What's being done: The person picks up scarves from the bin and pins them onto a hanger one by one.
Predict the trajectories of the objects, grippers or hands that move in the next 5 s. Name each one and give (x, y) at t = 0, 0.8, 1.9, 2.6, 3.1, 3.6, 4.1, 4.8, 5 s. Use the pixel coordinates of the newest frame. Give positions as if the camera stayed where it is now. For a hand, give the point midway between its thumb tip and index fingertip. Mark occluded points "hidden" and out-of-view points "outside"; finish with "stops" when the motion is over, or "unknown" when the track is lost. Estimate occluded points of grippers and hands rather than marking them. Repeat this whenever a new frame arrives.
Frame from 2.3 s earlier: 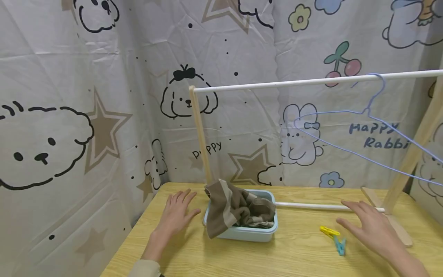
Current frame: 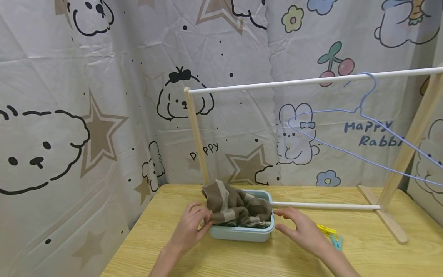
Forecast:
brown plaid scarf: (234, 206) (236, 206) (237, 198) (233, 178) (233, 162) (225, 154) (223, 152) (220, 177) (219, 180)
left hand: (213, 217) (221, 211) (217, 171) (211, 131) (211, 108) (198, 82) (191, 72) (193, 100) (193, 106)
right hand: (271, 216) (268, 220) (268, 221) (268, 220) (267, 220) (267, 219) (269, 214) (300, 197) (310, 191)

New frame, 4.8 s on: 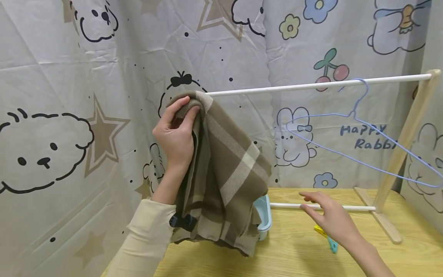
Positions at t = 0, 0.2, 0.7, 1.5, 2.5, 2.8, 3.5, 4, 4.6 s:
brown plaid scarf: (220, 177) (219, 180) (219, 187) (217, 194) (217, 201) (217, 202) (217, 201) (226, 194) (247, 198)
blue wire hanger: (354, 129) (354, 129) (354, 129) (354, 129) (354, 129) (353, 126) (353, 122) (334, 128) (297, 162)
left hand: (195, 103) (194, 109) (193, 119) (192, 130) (199, 144) (199, 145) (201, 143) (207, 132) (222, 129)
right hand: (297, 198) (307, 192) (322, 182) (359, 156) (402, 148) (397, 153) (408, 149) (391, 159) (358, 189)

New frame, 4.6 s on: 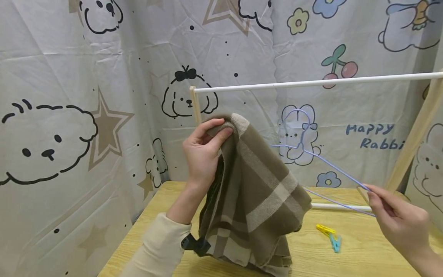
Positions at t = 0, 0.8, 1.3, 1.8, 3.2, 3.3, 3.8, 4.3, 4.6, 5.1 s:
brown plaid scarf: (251, 196) (258, 214) (259, 222) (259, 225) (263, 225) (262, 222) (269, 238) (271, 230) (275, 237) (274, 233)
blue wire hanger: (302, 161) (280, 177) (279, 177) (274, 180) (272, 176) (270, 174) (268, 174) (260, 179) (275, 171) (277, 172)
left hand: (227, 126) (244, 156) (251, 174) (252, 180) (266, 189) (266, 180) (276, 201) (269, 190) (259, 199) (233, 179)
right hand: (365, 190) (342, 208) (343, 207) (338, 206) (337, 208) (333, 210) (333, 203) (327, 206) (341, 202) (350, 202)

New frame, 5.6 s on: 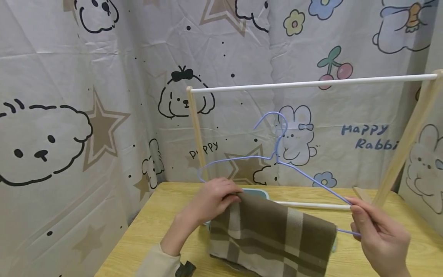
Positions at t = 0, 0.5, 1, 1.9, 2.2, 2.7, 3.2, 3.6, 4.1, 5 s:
brown plaid scarf: (273, 234) (273, 237) (267, 234) (277, 236) (279, 235) (274, 233) (271, 229) (258, 219) stops
blue wire hanger: (276, 172) (270, 172) (263, 174) (269, 171) (275, 168) (269, 167) (267, 159) (250, 149) stops
left hand: (242, 194) (250, 203) (254, 195) (255, 199) (235, 191) (217, 170) (209, 171) (199, 172) stops
right hand: (346, 203) (342, 200) (335, 200) (343, 196) (353, 194) (346, 188) (347, 176) (328, 186) (321, 202) (324, 225)

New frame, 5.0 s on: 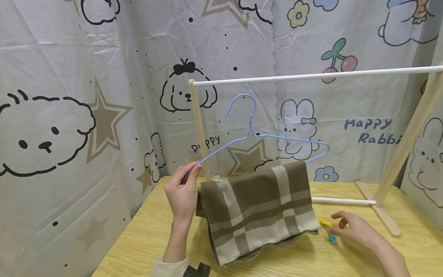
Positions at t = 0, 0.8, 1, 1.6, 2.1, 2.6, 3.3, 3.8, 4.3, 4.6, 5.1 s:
brown plaid scarf: (259, 212) (261, 215) (260, 215) (260, 216) (261, 217) (261, 217) (262, 215) (264, 217) (267, 217) stops
blue wire hanger: (252, 145) (256, 148) (256, 147) (257, 147) (258, 148) (260, 148) (262, 147) (267, 150) (269, 150) (271, 150) (274, 152)
teal clothespin: (332, 238) (336, 234) (338, 230) (342, 210) (342, 202) (342, 197) (330, 192) (312, 185) (290, 181) (277, 182) (248, 181)
left hand: (201, 164) (204, 165) (204, 165) (205, 165) (206, 166) (207, 166) (208, 165) (213, 167) (215, 168) (217, 168) (218, 169)
right hand: (325, 219) (329, 226) (332, 222) (335, 207) (336, 199) (337, 193) (330, 188) (315, 182) (290, 178) (276, 179) (248, 176)

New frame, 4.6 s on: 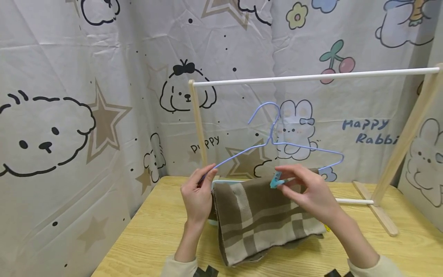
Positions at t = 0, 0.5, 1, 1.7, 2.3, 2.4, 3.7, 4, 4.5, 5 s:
blue wire hanger: (271, 150) (273, 152) (276, 152) (279, 154) (270, 150) (268, 149) (261, 146) stops
teal clothespin: (277, 181) (249, 180) (227, 182) (223, 190) (217, 185) (215, 185) (210, 184) stops
right hand: (276, 178) (248, 176) (228, 178) (222, 183) (248, 188) (256, 189) (316, 196) (317, 201) (317, 210) (319, 218)

